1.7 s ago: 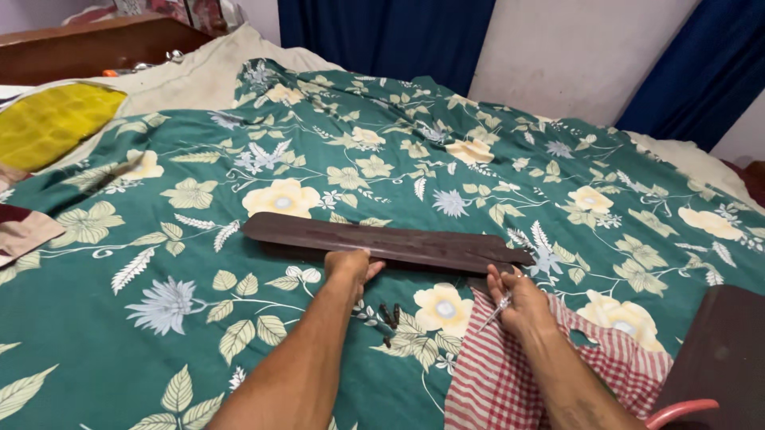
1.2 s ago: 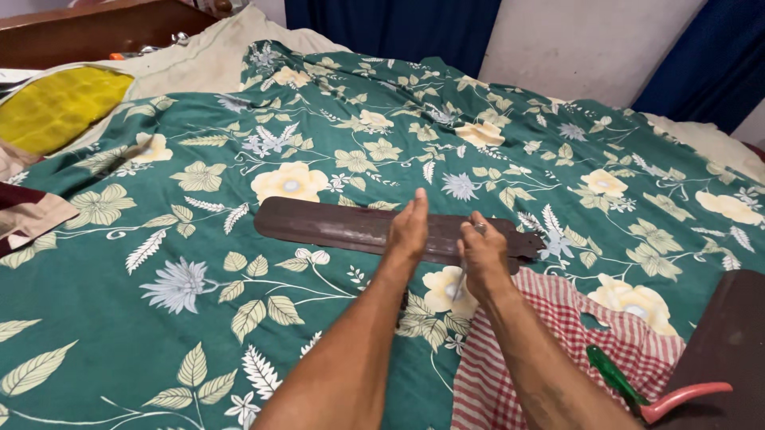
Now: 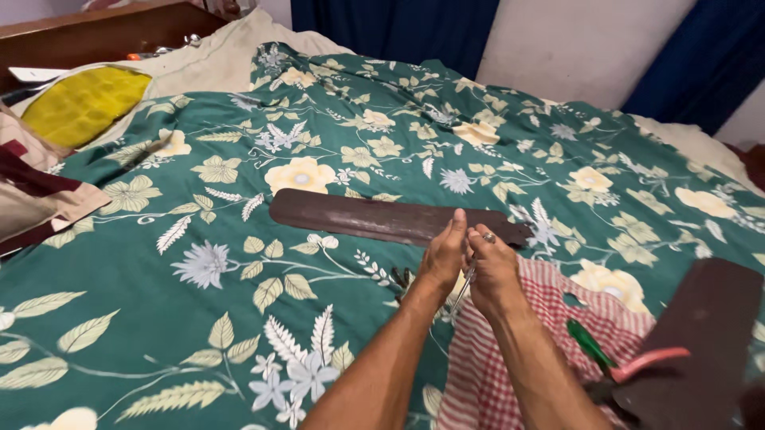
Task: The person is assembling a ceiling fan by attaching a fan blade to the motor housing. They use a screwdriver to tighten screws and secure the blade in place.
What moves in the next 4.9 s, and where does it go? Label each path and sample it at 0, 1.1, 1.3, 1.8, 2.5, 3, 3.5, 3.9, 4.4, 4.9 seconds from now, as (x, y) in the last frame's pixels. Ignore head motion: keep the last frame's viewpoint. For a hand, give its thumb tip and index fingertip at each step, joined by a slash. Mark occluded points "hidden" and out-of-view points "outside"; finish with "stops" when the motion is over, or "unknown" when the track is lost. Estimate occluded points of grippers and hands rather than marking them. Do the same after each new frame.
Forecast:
brown fan blade: (699, 334) (699, 334) (699, 334) (699, 334) (699, 334) (699, 334) (699, 334) (723, 337) (534, 294) (324, 366)
slim metal screwdriver: (464, 287) outside outside hidden hidden hidden hidden hidden hidden hidden
red-handled pliers: (633, 367) (633, 367) (633, 367) (633, 367) (627, 381) (644, 381) (578, 347) (568, 358) stops
green-handled screwdriver: (589, 345) (589, 345) (589, 345) (589, 345) (584, 344) (580, 339) (562, 326) stops
left hand: (458, 214)/(472, 230) outside outside outside (637, 405)/(624, 384) (634, 396)/(615, 386) (561, 349)/(550, 345) (664, 378)/(638, 366) (526, 356)/(512, 358) outside
right hand: (470, 231)/(468, 229) outside outside outside outside outside outside outside outside outside

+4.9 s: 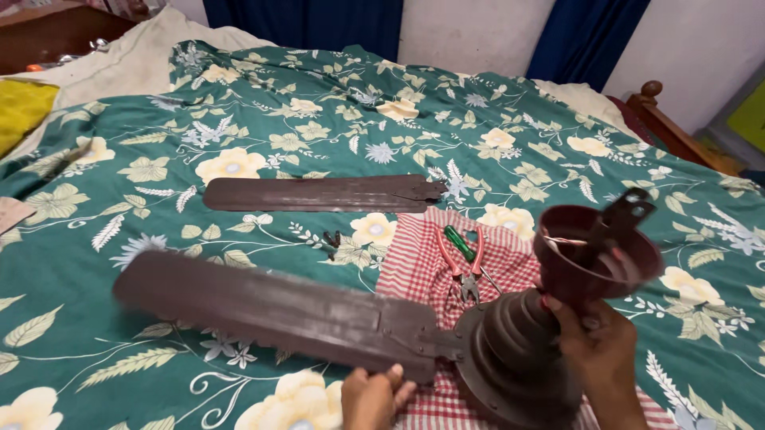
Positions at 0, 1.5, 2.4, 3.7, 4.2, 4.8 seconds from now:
brown fan blade: (281, 313) outside (226, 420) outside outside (209, 423)
ceiling fan motor housing with downrod and canopy: (526, 346) outside stops
slim metal screwdriver: hidden hidden (488, 417) (498, 418) (481, 350) (482, 355)
left hand: (397, 370)/(390, 365) (441, 332)/(453, 329) (456, 360)/(447, 323) (440, 376)/(430, 339) (459, 403)/(443, 346) (451, 402)/(449, 346)
right hand: (553, 301)/(558, 295) (463, 371)/(459, 332) (470, 372)/(457, 327) (486, 347)/(470, 341) (469, 342)/(465, 324) (477, 342)/(486, 326)

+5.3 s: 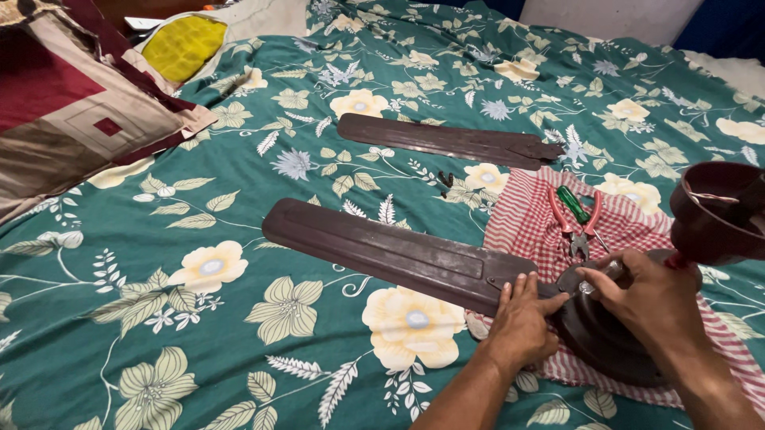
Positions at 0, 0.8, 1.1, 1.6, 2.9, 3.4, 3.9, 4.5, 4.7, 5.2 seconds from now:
left hand: (555, 340)/(567, 294) (573, 311)/(571, 303) (569, 313)/(568, 302) (569, 312)/(567, 302) (574, 313)/(572, 305) (567, 313)/(566, 302) (566, 311)/(566, 302) (569, 309)/(566, 299) (566, 313)/(567, 301) (567, 322)/(568, 300)
right hand: (584, 274)/(608, 274) (577, 272)/(593, 278) (582, 278)/(607, 281) (587, 281)/(589, 278) (582, 279)/(603, 276) (580, 278)/(593, 280) (590, 285)/(587, 275) (588, 282)/(608, 274) (586, 283)/(572, 283) (582, 279)/(581, 267)

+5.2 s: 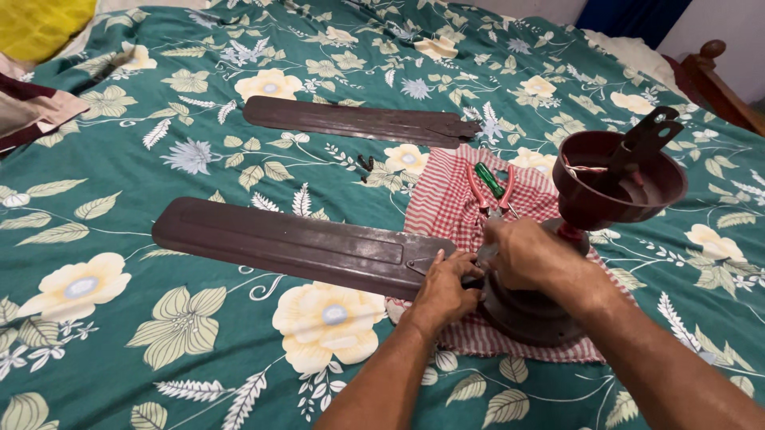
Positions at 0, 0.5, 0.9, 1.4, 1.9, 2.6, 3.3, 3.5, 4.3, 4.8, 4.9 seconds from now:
left hand: (481, 298)/(481, 277) (480, 295)/(480, 278) (483, 295)/(483, 277) (481, 292)/(481, 276) (481, 293)/(481, 275) (483, 293)/(483, 276) (479, 283)/(482, 274) stops

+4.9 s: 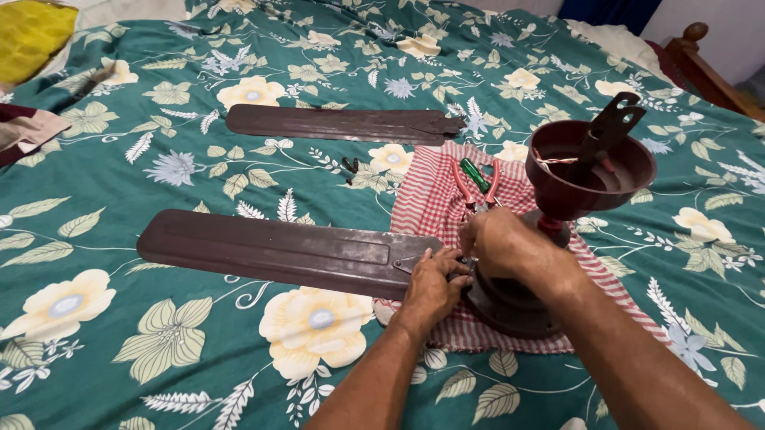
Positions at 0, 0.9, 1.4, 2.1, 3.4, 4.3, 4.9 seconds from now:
left hand: (468, 282)/(469, 272) (468, 283)/(470, 270) (468, 287)/(470, 270) (469, 286)/(471, 271) (470, 282)/(473, 268) (434, 225)/(432, 218) (434, 227)/(443, 226)
right hand: (480, 255)/(468, 249) (486, 259)/(494, 248) (489, 259)/(472, 249) (486, 258)/(474, 242) (486, 257)/(475, 247) (494, 258)/(485, 244) (477, 257)/(475, 245)

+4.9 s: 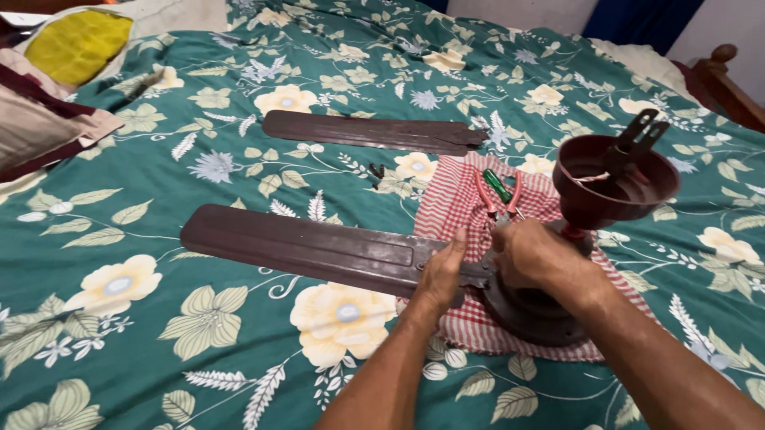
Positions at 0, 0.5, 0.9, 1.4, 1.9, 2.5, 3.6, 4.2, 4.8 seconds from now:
brown fan blade: (320, 251) (323, 250) (320, 251) (322, 248) (322, 251) (321, 252) (337, 249) (333, 249) (340, 249)
slim metal screwdriver: (496, 263) (506, 257) (500, 261) (498, 260) (497, 261) (498, 266) (510, 253) stops
left hand: (459, 229)/(467, 230) (461, 228)/(465, 238) (459, 229)/(470, 245) (462, 231)/(465, 234) (466, 231)/(471, 236) (470, 238)/(470, 235) (472, 231)/(471, 230) (471, 230)/(472, 223) (469, 254)/(477, 232)
right hand: (499, 261)/(498, 249) (509, 263)/(528, 258) (507, 258)/(507, 254) (507, 255)/(491, 252) (498, 256)/(497, 247) (505, 258)/(499, 247) (505, 247)/(506, 241) (506, 251)/(508, 244) (514, 251)/(512, 244)

